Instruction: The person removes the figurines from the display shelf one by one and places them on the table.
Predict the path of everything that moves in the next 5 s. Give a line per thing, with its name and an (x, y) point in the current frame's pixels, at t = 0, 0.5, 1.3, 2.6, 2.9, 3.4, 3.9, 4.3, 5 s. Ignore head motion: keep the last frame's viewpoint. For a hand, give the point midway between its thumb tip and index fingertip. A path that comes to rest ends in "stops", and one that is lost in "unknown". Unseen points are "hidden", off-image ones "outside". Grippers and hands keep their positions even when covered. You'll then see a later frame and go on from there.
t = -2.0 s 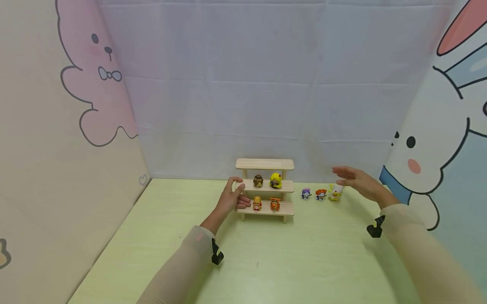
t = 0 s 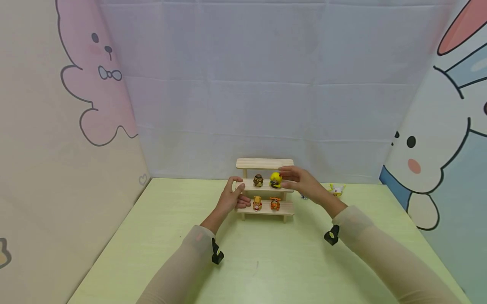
bright yellow figurine: (275, 180) (276, 179) (277, 179) (296, 182) (302, 184) (308, 193) (309, 200) (309, 204) (310, 205)
right hand: (279, 177) (273, 177) (273, 177) (293, 179) (299, 181) (306, 189) (307, 197) (307, 202) (307, 203)

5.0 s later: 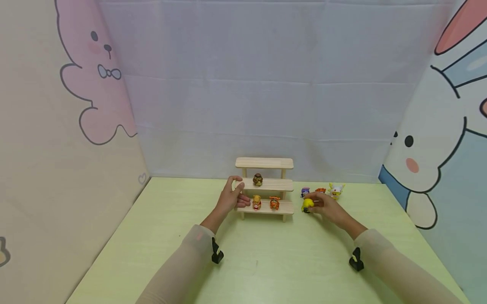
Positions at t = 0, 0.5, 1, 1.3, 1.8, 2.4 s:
right hand: (305, 203) (305, 202) (305, 192) (300, 187) (284, 182) unknown

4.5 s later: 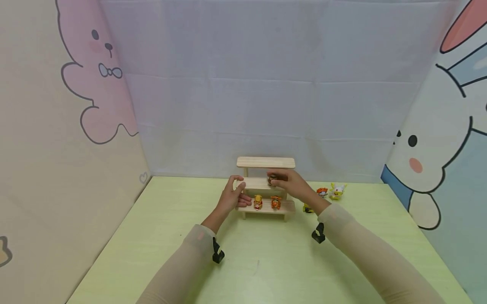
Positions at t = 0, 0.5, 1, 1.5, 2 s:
dark brown figurine: (272, 179) (283, 180) (293, 181) (300, 182) (309, 187)
right hand: (268, 177) (280, 179) (290, 178) (298, 179) (307, 183)

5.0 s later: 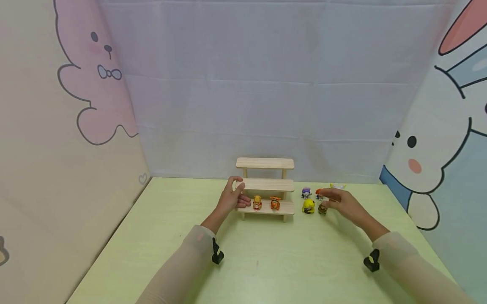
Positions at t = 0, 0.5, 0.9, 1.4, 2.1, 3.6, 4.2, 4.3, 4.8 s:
orange tiger figurine: (275, 203) (275, 203) (275, 203) (275, 203) (274, 203) (278, 201) (290, 200) (292, 200) (306, 199)
right hand: (318, 197) (313, 193) (304, 194) (290, 199) (273, 201) (273, 200) (286, 198) (288, 197) (302, 195)

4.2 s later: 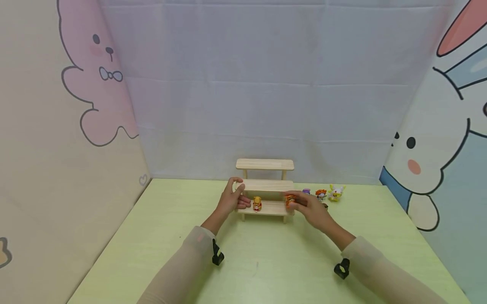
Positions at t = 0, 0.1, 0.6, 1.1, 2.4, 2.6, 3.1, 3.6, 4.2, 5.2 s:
orange tiger figurine: (290, 201) (292, 201) (306, 200) (319, 198) (335, 207) stops
right hand: (286, 199) (288, 198) (301, 196) (316, 194) (331, 204) (332, 205) (332, 207) (331, 208) (331, 202) (315, 196)

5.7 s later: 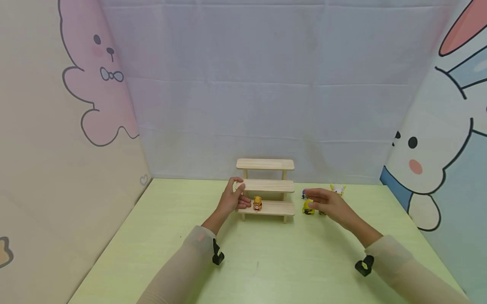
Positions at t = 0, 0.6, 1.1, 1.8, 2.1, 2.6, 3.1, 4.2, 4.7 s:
golden bear figurine with red shirt: (257, 203) (257, 203) (257, 203) (257, 203) (257, 203) (258, 203) (258, 203) (266, 204) (274, 206)
right hand: (306, 197) (293, 202) (280, 205) (265, 202) (259, 200) (253, 200) (253, 200) (260, 202) (269, 203)

